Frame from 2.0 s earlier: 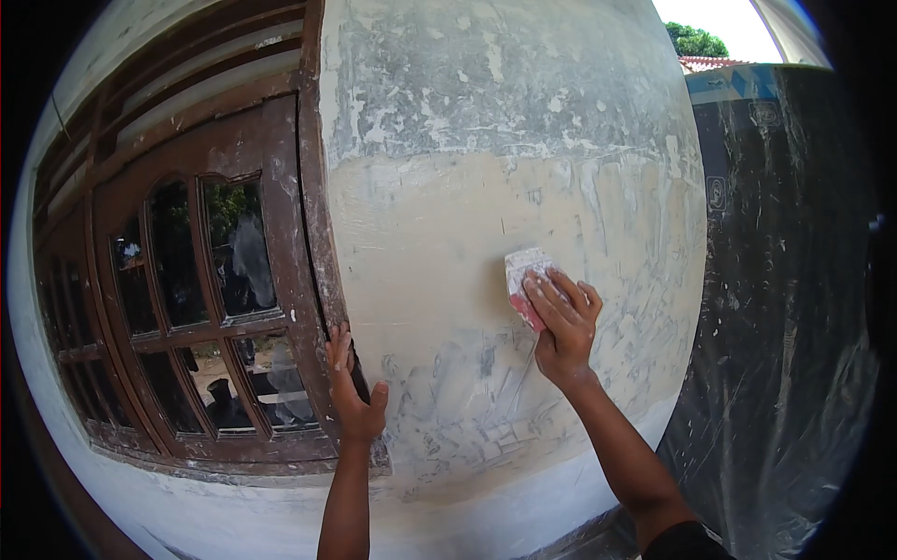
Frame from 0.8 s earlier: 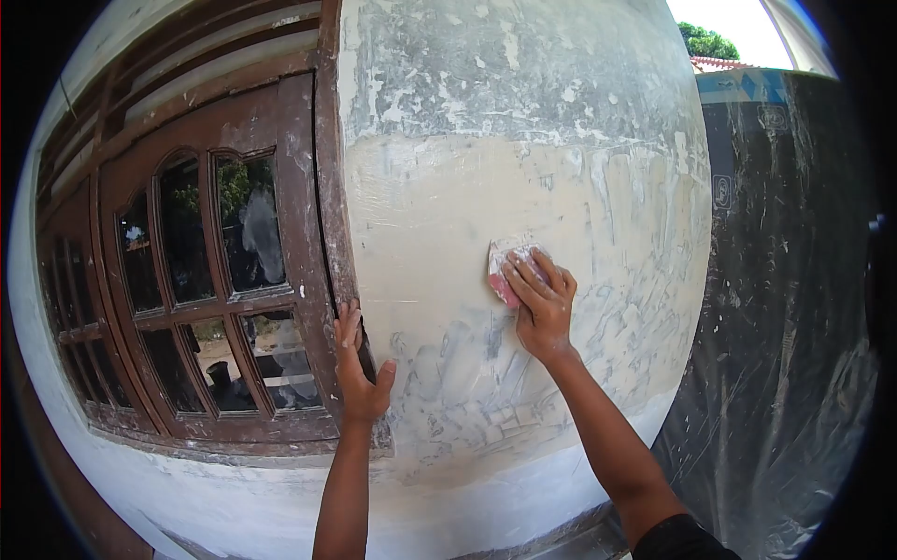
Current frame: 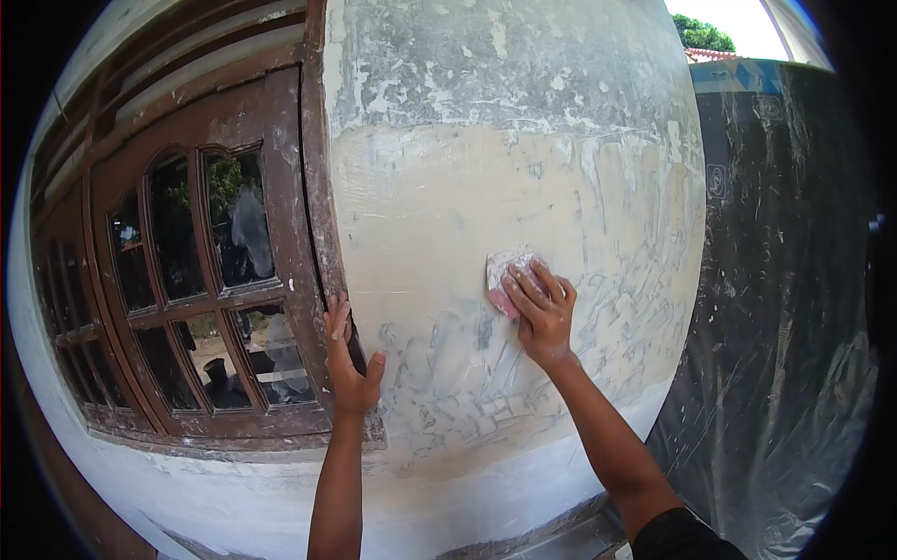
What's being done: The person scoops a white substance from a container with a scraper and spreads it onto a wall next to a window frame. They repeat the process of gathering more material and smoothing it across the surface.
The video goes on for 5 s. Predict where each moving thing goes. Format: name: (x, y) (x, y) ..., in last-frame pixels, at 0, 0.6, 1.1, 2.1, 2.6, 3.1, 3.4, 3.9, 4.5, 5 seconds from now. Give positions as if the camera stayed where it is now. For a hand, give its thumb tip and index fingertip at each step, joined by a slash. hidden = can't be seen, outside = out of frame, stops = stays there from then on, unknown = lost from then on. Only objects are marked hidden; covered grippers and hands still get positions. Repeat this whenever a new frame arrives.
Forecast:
red plastic scraper: (514, 280) (604, 427) (686, 498) outside outside (678, 553) outside outside outside outside
left hand: (384, 349)/(342, 302) (531, 466)/(489, 421) (674, 519)/(657, 500) outside stops
right hand: (528, 306)/(507, 281) (606, 439)/(605, 420) (692, 503)/(689, 493) outside outside (686, 549)/(680, 550) outside outside outside (674, 558)/outside

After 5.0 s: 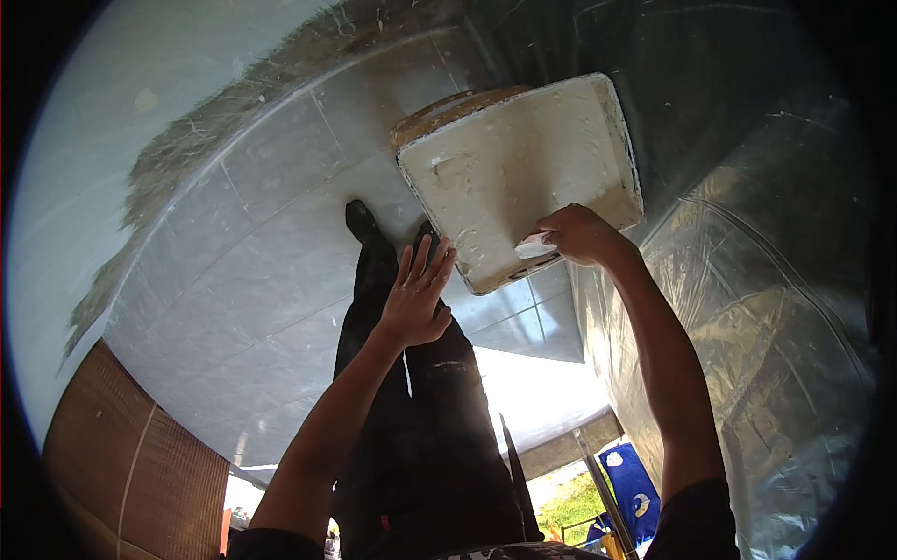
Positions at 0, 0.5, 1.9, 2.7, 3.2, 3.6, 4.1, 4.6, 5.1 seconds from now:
red plastic scraper: (535, 245) (523, 263) (486, 281) (574, 301) (602, 364) (448, 437) hidden hidden hidden
right hand: (545, 240)/(531, 235) (546, 262)/(526, 260) (505, 278)/(487, 275) (595, 306)/(580, 261) (645, 396)/(638, 300) (521, 521)/(547, 304) unknown

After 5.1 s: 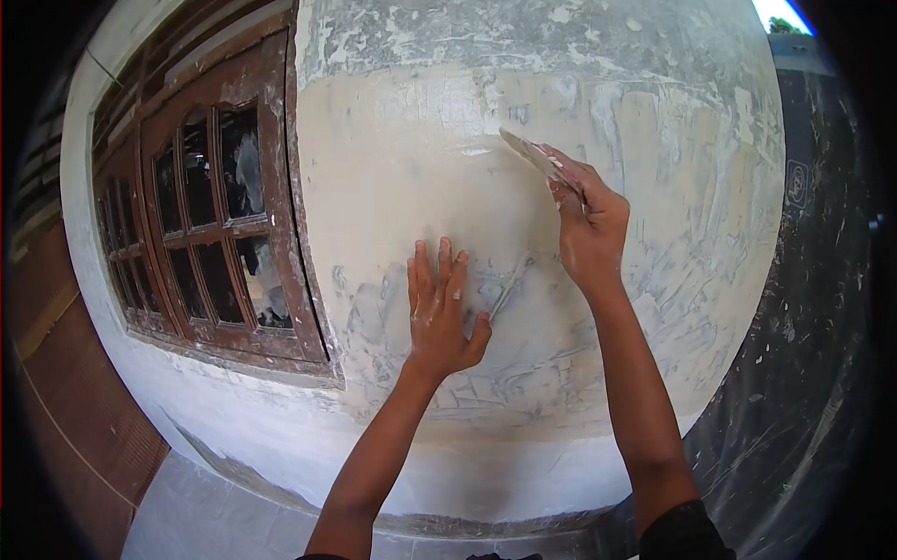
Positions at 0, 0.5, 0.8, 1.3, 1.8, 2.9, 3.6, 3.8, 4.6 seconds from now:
red plastic scraper: (540, 160) (500, 134) (510, 111) (509, 150) (515, 225) (533, 140) (523, 114) (521, 265) (517, 316)
left hand: (483, 308)/(459, 250) (467, 267)/(439, 204) (467, 291)/(445, 235) (459, 296)/(433, 243) (452, 305)/(427, 253) (459, 306)/(435, 257) (452, 309)/(425, 261) (446, 312)/(419, 264) (447, 316)/(423, 268)
right hand: (556, 186)/(551, 157) (522, 159)/(489, 123) (531, 142)/(497, 98) (526, 189)/(496, 145) (527, 251)/(499, 214) (552, 175)/(524, 131) (540, 153)/(511, 110) (527, 296)/(503, 264) (522, 338)/(500, 313)

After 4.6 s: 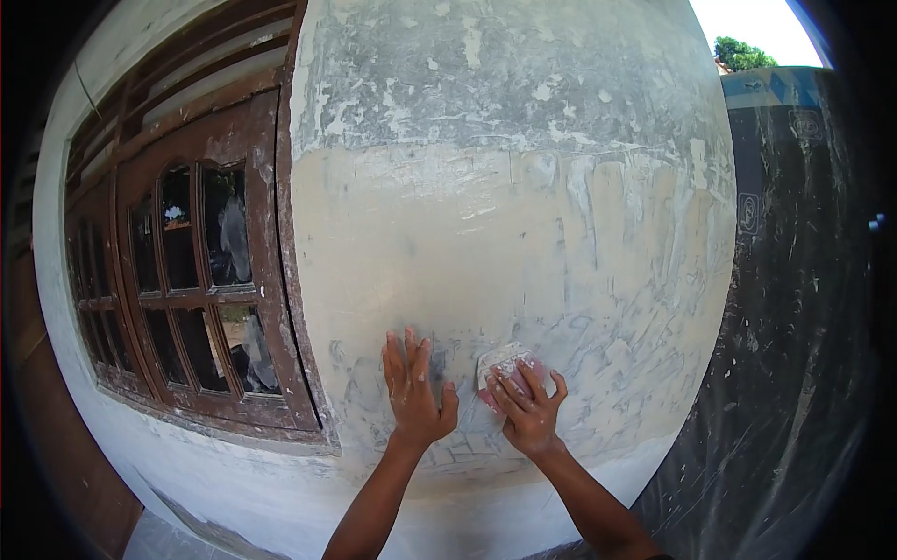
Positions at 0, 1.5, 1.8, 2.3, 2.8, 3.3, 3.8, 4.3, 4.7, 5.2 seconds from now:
red plastic scraper: (507, 375) (553, 340) (518, 191) (560, 338) (543, 238) (514, 161) (551, 392) (521, 281) (547, 307) (506, 419)
right hand: (513, 394)/(493, 375) (561, 355)/(539, 346) (545, 223)/(510, 197) (564, 353)/(545, 330) (556, 270)/(531, 239) (538, 204)/(504, 166) (552, 413)/(538, 390) (522, 316)/(506, 281) (546, 350)/(530, 315) (510, 439)/(493, 417)

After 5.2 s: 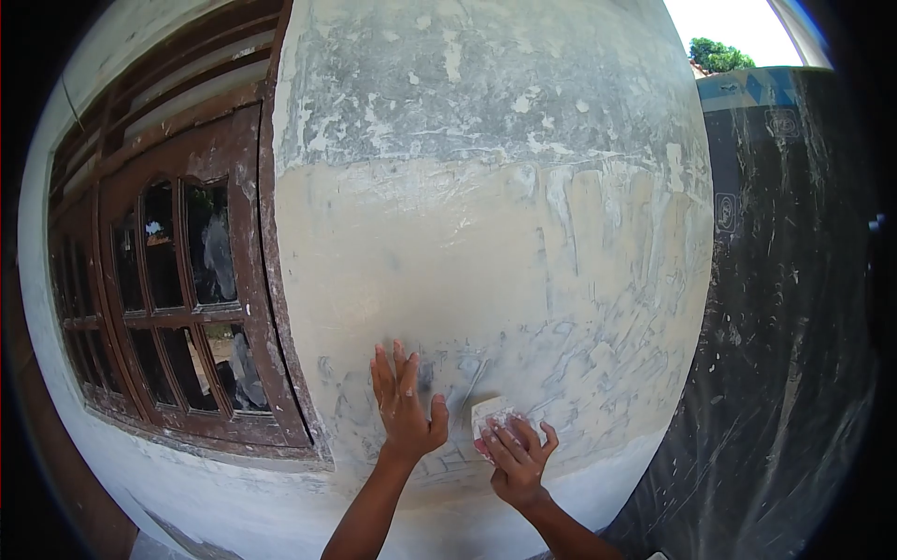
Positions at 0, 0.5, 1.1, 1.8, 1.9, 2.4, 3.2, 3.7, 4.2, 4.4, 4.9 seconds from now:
red plastic scraper: (496, 426) (479, 305) (512, 182) (529, 275) (531, 309) (515, 360) (457, 415) (444, 428) (440, 442) (511, 324) (506, 375)
left hand: (437, 394)/(412, 353) (435, 391)/(407, 351) (448, 383)/(421, 346) (446, 394)/(420, 357) (445, 396)/(422, 359) (447, 407)/(428, 370) (404, 426)/(386, 386) (387, 434)/(367, 393) (390, 434)/(372, 395) stops
right hand: (502, 445)/(484, 425) (486, 340)/(461, 313) (528, 215)/(501, 183) (533, 301)/(508, 276) (537, 329)/(513, 309) (516, 387)/(498, 359) (458, 441)/(442, 417) (448, 445)/(433, 423) (449, 459)/(433, 438) (505, 366)/(497, 332) (494, 404)/(486, 381)

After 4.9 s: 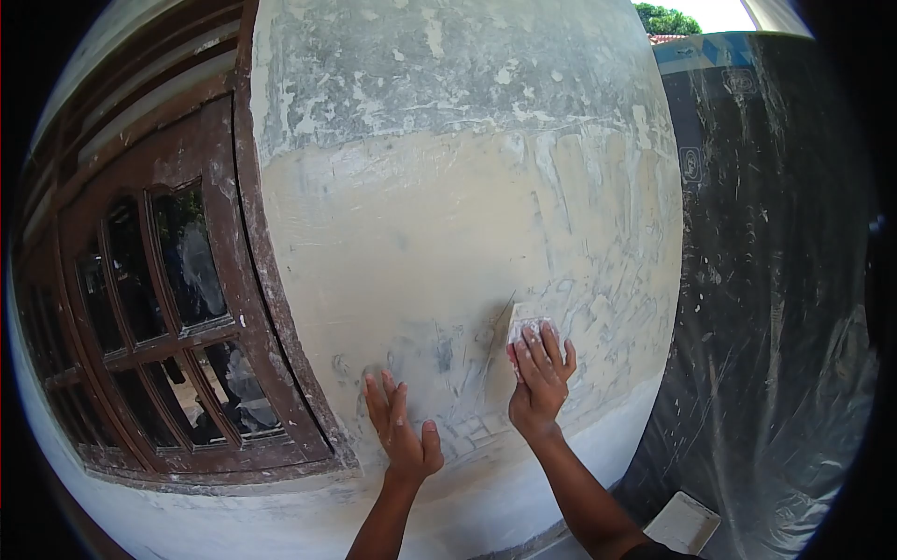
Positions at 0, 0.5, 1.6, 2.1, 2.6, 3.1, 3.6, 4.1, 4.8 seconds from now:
red plastic scraper: (527, 337) (485, 396) (488, 398) (642, 493) (695, 548) outside outside outside outside
right hand: (519, 368)/(509, 347) (491, 414)/(474, 394) (497, 422)/(475, 411) (651, 493)/(647, 485) (700, 547)/(700, 543) outside outside outside outside

